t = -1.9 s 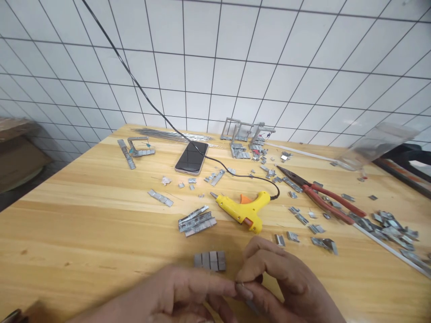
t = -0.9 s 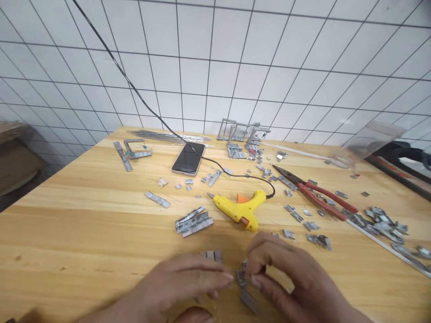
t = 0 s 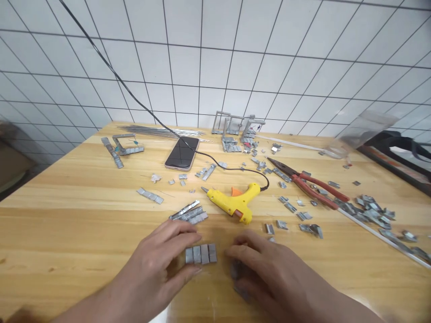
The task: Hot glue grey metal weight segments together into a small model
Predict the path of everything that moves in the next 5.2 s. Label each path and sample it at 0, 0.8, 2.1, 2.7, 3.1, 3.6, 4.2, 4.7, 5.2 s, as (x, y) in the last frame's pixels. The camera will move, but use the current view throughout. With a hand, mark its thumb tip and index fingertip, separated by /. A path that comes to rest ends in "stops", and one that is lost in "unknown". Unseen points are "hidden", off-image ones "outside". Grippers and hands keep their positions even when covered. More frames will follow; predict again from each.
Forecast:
narrow grey metal weight segment: (213, 253) (213, 253) (213, 253) (213, 253) (211, 253) (212, 252) (212, 252) (221, 245) (233, 251)
flat grey metal weight segment: (242, 293) (250, 312) (250, 312) (250, 312) (250, 312) (250, 312) (250, 312) (250, 312) hidden
small clump of grey metal pieces: (236, 269) hidden hidden hidden hidden hidden (284, 256) hidden hidden
left hand: (192, 258)/(205, 241) (200, 262)/(210, 251) (177, 233)/(194, 228) (201, 253)/(205, 241) (200, 256)/(205, 255) (200, 256)/(205, 257) (200, 255)/(208, 252) (199, 258)/(212, 246) (232, 247)/(236, 252)
right hand: (248, 275)/(227, 266) (270, 274)/(268, 289) (258, 271)/(252, 282) (240, 249)/(235, 250) (216, 254)/(219, 260) (219, 255)/(223, 259) (215, 255)/(214, 259) (225, 256)/(218, 244) (247, 273)/(232, 249)

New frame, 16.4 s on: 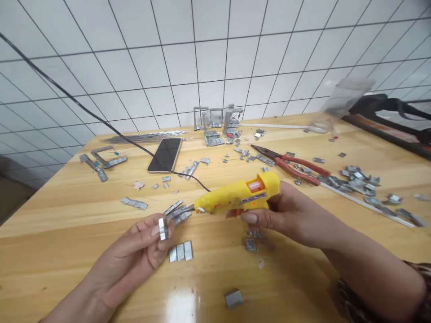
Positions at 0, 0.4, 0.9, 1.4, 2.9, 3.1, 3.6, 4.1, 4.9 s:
yellow hot glue gun: (237, 196) (239, 204) (232, 225) (228, 229) stops
narrow grey metal weight segment: (163, 229) (171, 235) (171, 236) (172, 247) (175, 252) stops
left hand: (171, 232)/(168, 227) (170, 236)/(172, 226) (175, 234)/(171, 232) (177, 244)/(171, 245) (179, 247)/(172, 250) stops
right hand: (241, 215)/(235, 214) (244, 226)/(233, 222) (245, 239)/(238, 239) (238, 241)/(234, 241) stops

